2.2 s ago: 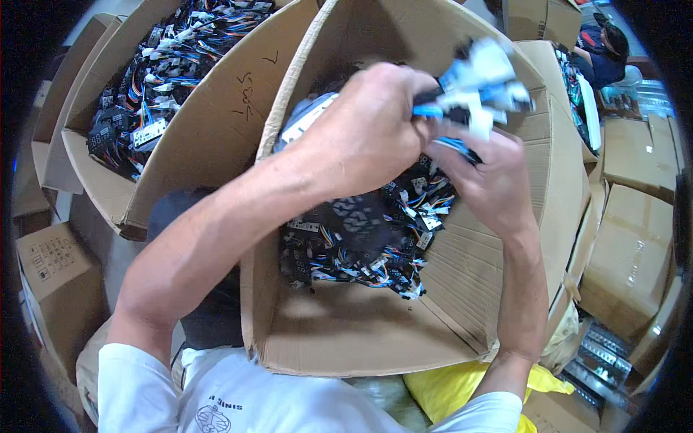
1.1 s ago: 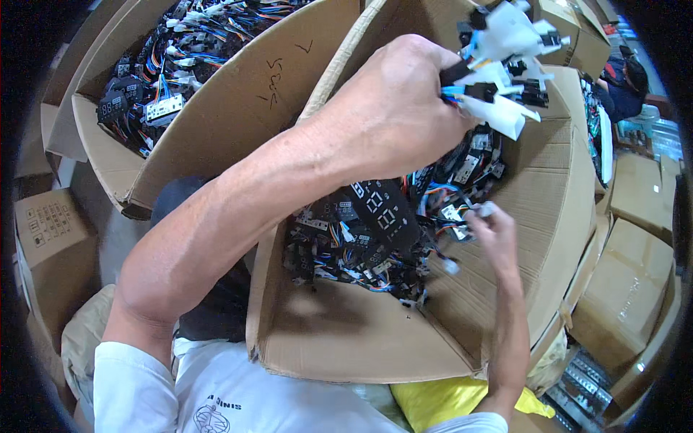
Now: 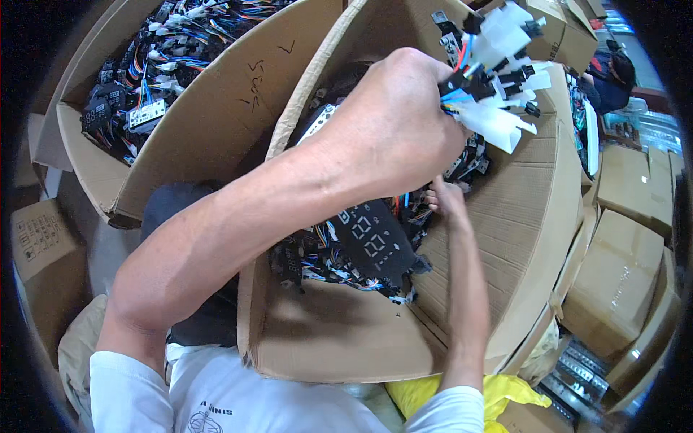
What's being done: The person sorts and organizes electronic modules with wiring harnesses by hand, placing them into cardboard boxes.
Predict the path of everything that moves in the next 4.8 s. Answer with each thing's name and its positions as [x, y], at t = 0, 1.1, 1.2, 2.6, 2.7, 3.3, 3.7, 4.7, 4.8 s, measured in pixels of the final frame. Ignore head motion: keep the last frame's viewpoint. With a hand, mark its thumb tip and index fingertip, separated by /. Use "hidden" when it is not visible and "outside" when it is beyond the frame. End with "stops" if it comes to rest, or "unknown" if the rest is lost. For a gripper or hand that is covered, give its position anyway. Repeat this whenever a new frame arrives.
bundle of black display modules with coloured wires and white connectors: [444, 135] [426, 125] [438, 133] [391, 138] [381, 129] [382, 134] [406, 127] [402, 124] [399, 118]
left hand: [449, 125]/[451, 123] [473, 86]/[468, 67] [462, 96]/[464, 90] [457, 79]/[446, 74] [449, 69]/[431, 72] [449, 64]/[431, 61] [453, 85]/[434, 90] [427, 58]/[405, 78] [430, 54]/[413, 80]
right hand: [432, 169]/[428, 189] [505, 111]/[490, 102] [436, 143]/[424, 146] [454, 138]/[451, 139] [414, 182]/[416, 189] [397, 201]/[397, 209] [478, 181]/[468, 193] [348, 210]/[358, 197] [359, 216]/[365, 203]

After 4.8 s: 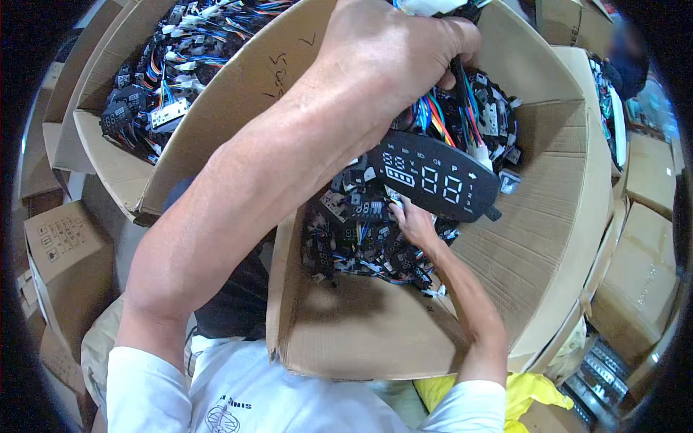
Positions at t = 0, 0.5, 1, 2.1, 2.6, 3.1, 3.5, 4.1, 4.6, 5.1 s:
bundle of black display modules with coloured wires and white connectors: [439, 108] [449, 116] [442, 137] [455, 127] [484, 223] [517, 172] hidden [189, 83] [153, 101] [181, 93]
left hand: [467, 40]/[451, 68] [509, 101]/[496, 88] [495, 115]/[487, 97] [526, 111]/[522, 96] [549, 288]/[564, 260] [601, 231]/[603, 203] unknown
right hand: [393, 208]/[399, 195] [553, 177]/[547, 169] [502, 68]/[472, 68] [536, 153]/[528, 155] [553, 235]/[558, 221] [391, 407]/[427, 362] [398, 371]/[395, 353] [391, 371]/[396, 361] [410, 211]/[419, 207] [393, 128]/[397, 139]

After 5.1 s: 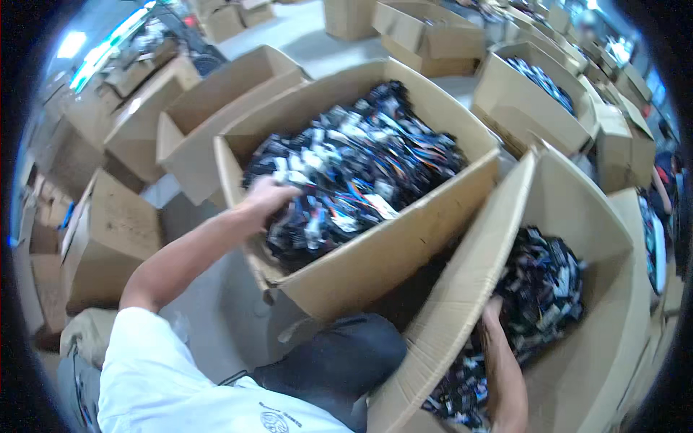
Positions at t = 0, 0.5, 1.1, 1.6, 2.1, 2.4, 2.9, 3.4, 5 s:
bundle of black display modules with coloured wires and white connectors: hidden [540, 249] [532, 248] [527, 247] [531, 247] [534, 245] [530, 257] [515, 242] [571, 290]
left hand: [283, 191]/[274, 184] [571, 225]/[555, 234] [560, 248]/[540, 241] [571, 227]/[556, 232] [572, 209]/[556, 218] [565, 226]/[551, 223] [574, 259]/[548, 249] [571, 185]/[556, 206] [631, 280]/[619, 276]
right hand: [469, 279]/[469, 289] [535, 244]/[532, 244] [483, 312]/[484, 311] [521, 305]/[525, 301] [464, 330]/[468, 327] [501, 270]/[505, 281] [554, 258]/[547, 265] [506, 278]/[505, 277] [435, 343]/[437, 337]

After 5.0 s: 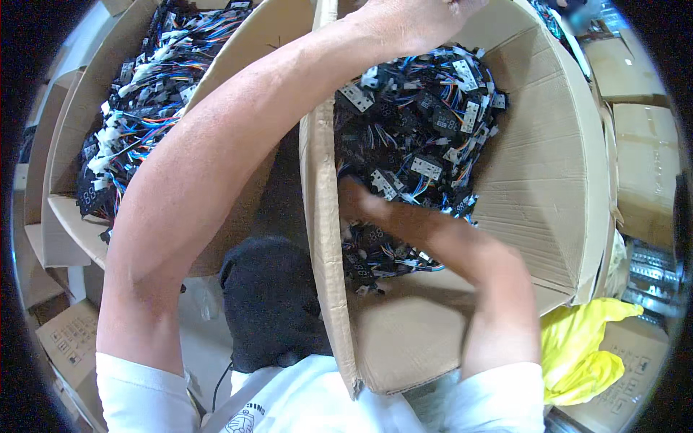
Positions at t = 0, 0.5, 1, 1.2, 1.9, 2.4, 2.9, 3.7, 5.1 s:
bundle of black display modules with coloured wires and white connectors: [406, 43] [334, 72] [329, 51] [314, 47] [300, 32] [309, 33] [340, 31] [310, 36] [320, 29]
left hand: outside [392, 43]/[372, 56] outside/[354, 17] outside/[342, 16] outside outside/[339, 1] [355, 5]/outside [335, 5]/[327, 3] outside
right hand: [329, 203]/[327, 197] [360, 74]/[358, 67] [384, 49]/[371, 74] [335, 169]/[354, 166] [366, 93]/[365, 85] [332, 23]/[334, 21] [369, 62]/[373, 60] [345, 63]/[344, 63] [386, 160]/[388, 159]

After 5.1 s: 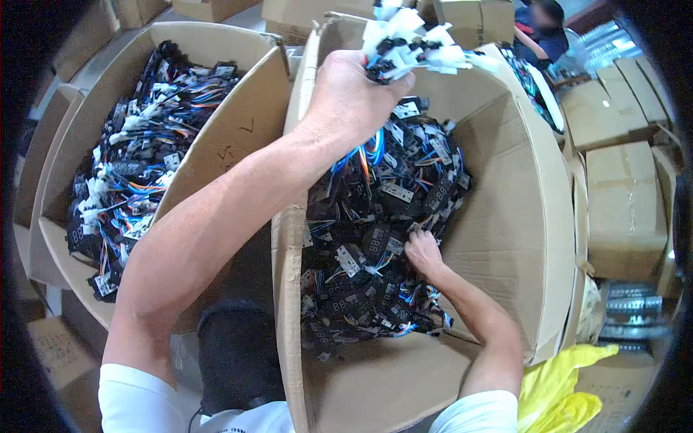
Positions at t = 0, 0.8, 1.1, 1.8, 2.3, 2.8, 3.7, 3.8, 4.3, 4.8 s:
bundle of black display modules with coloured wires and white connectors: [374, 119] [394, 146] [369, 128] [363, 113] [388, 120] [369, 116] [364, 115] [359, 110] [366, 115] [367, 115]
left hand: [405, 78]/[398, 72] [427, 122]/[420, 124] [406, 103]/[396, 105] [384, 55]/[378, 58] [425, 85]/[411, 81] [396, 72]/[390, 72] [405, 64]/[394, 60] [399, 59]/[389, 57] [391, 71]/[386, 64] [397, 80]/[395, 74]
right hand: [408, 248]/[410, 247] [457, 139]/[458, 133] [442, 88]/[457, 65] [444, 143]/[443, 135] [411, 100]/[412, 100] [415, 162]/[427, 153] [402, 80]/[397, 77] [383, 89]/[379, 78] [409, 167]/[421, 166] [485, 148]/[483, 147]

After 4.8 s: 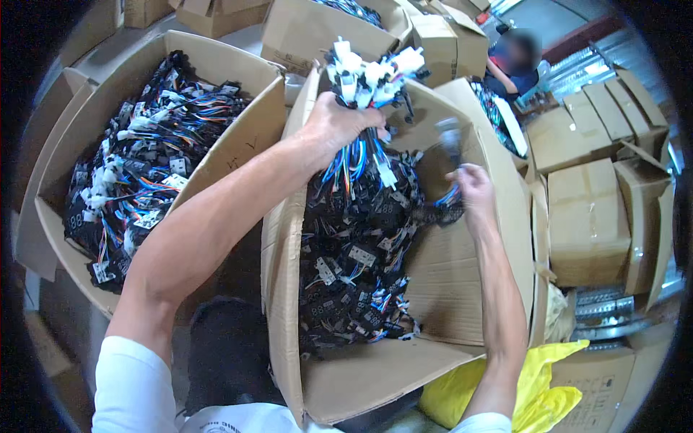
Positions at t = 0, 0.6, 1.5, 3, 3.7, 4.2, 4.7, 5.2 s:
bundle of black display modules with coloured wires and white connectors: [360, 143] [383, 101] [154, 123] [162, 137] stops
small bundle of display modules with coloured wires and white connectors: hidden hidden hidden [409, 173] [402, 152] [382, 126] [389, 141] [406, 132]
left hand: [387, 118]/[386, 113] [440, 75]/[432, 43] [118, 151]/[147, 122] [451, 116]/[440, 147] [432, 155]/[417, 150] [424, 123]/[410, 124] [433, 139]/[421, 136] [434, 127]/[425, 125]
right hand: [454, 174]/[452, 173] [440, 124]/[433, 100] [394, 207]/[396, 202] [457, 143]/[438, 129] [416, 226]/[419, 238] [417, 177]/[412, 178] [409, 243]/[412, 243] [404, 195]/[410, 200]

